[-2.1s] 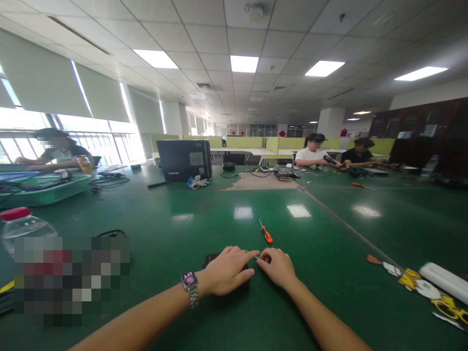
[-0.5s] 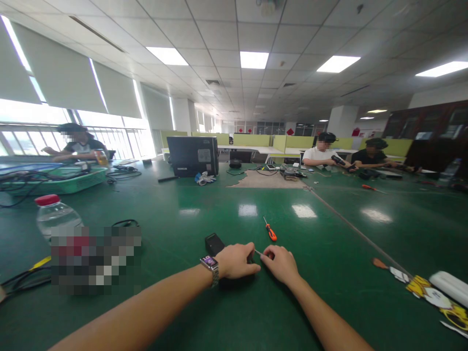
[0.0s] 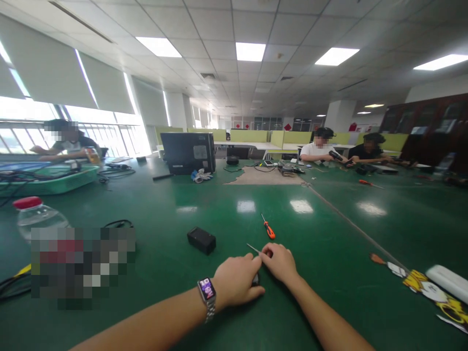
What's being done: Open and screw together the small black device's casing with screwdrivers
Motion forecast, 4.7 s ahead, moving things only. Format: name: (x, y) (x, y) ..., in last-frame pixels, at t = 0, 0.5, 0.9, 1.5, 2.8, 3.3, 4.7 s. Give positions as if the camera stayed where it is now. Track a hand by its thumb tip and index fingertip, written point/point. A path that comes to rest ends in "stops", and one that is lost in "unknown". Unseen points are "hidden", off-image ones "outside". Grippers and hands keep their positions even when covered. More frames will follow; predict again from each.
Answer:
clear tester screwdriver: (260, 253) (258, 254) (258, 255) (271, 256) stops
larger black casing box: (254, 280) (252, 282) (232, 288) (220, 289) (235, 281) (234, 280) (231, 268)
smaller black casing box: (202, 240) (202, 240) (202, 240) (202, 240) (202, 240) (202, 240) (227, 247)
left hand: (263, 294)/(259, 271) (262, 291)/(259, 264) (214, 250)/(215, 245) (228, 300)/(228, 281) (229, 298)/(228, 280) (227, 298)/(227, 279) (224, 278)/(227, 243)
right hand: (261, 254)/(263, 257) (261, 255)/(262, 258) (261, 254)/(263, 258) (214, 267)/(217, 249) (248, 257)/(258, 270) (247, 257)/(256, 270) (235, 269)/(240, 255)

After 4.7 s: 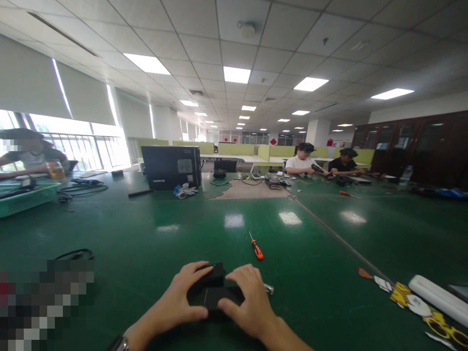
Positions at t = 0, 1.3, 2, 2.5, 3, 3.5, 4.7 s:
left hand: (207, 314)/(213, 269) (203, 307)/(214, 276) (200, 305)/(215, 275) (200, 305)/(214, 275) (202, 304)/(214, 275) (202, 304)/(214, 275) (205, 302)/(213, 274)
right hand: (220, 302)/(227, 283) (260, 256)/(267, 273) (258, 257)/(265, 274) (260, 257)/(267, 273) (260, 257)/(267, 273) (258, 257)/(266, 275) (327, 240)/(309, 256)

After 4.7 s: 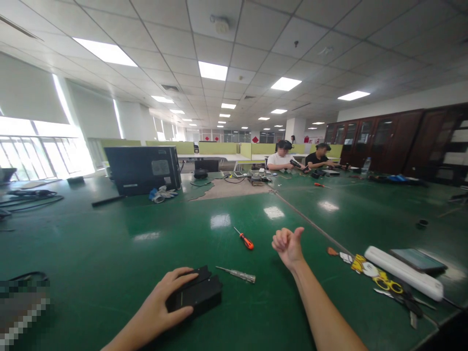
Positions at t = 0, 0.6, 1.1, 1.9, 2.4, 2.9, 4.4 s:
orange-handled screwdriver: (246, 241) (246, 242) (248, 240) (254, 239) (257, 238) (263, 248) (262, 250)
right hand: (300, 226)/(286, 243) (249, 250)/(250, 241) (253, 245)/(253, 245) (258, 237)/(258, 240) (267, 230)/(265, 231) (270, 230)/(267, 236) (269, 230)/(265, 236)

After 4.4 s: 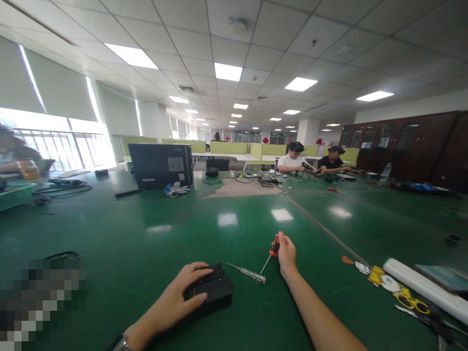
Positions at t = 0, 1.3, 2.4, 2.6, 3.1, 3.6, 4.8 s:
orange-handled screwdriver: (273, 251) (241, 233) (235, 242) stops
larger black casing box: (211, 293) (229, 301) stops
smaller black casing box: (212, 272) (229, 277) stops
left hand: (204, 293)/(212, 271) (224, 307)/(233, 280) (224, 306)/(233, 279) unknown
right hand: (280, 232)/(276, 238) (246, 216)/(238, 234) (235, 221)/(227, 229) (231, 224)/(228, 226) (232, 220)/(231, 222) (232, 220)/(231, 219) (231, 219)/(230, 227)

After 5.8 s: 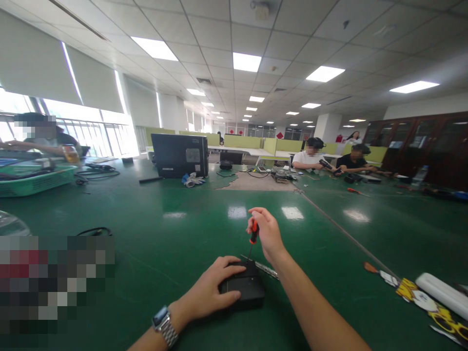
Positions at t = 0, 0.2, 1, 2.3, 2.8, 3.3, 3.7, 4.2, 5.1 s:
orange-handled screwdriver: (254, 236) (252, 235) (252, 235) (248, 249) (241, 251) stops
right hand: (252, 212)/(250, 213) (252, 210)/(249, 214) (252, 210)/(251, 214) (249, 219)/(246, 228) (237, 229)/(236, 226) (238, 222)/(237, 221) stops

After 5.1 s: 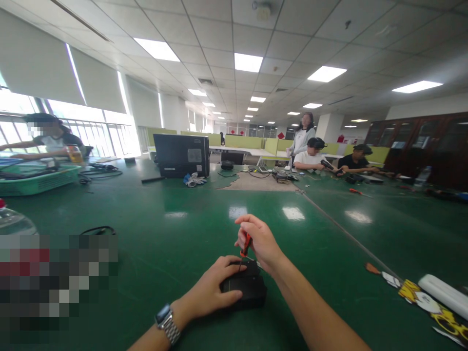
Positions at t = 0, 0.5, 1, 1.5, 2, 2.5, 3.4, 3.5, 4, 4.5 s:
orange-handled screwdriver: (245, 248) (245, 248) (243, 248) (243, 248) (242, 247) (266, 234) (254, 244) stops
left hand: (240, 297)/(247, 268) (240, 297)/(247, 268) (239, 297)/(247, 269) (240, 297)/(247, 268) (241, 309)/(247, 269) (233, 301)/(242, 265) stops
right hand: (240, 223)/(238, 223) (239, 223)/(238, 226) (239, 224)/(235, 223) (237, 224)/(234, 221) (238, 223)/(232, 231) (264, 212)/(261, 224) (246, 219)/(243, 223) (246, 220)/(245, 219) stops

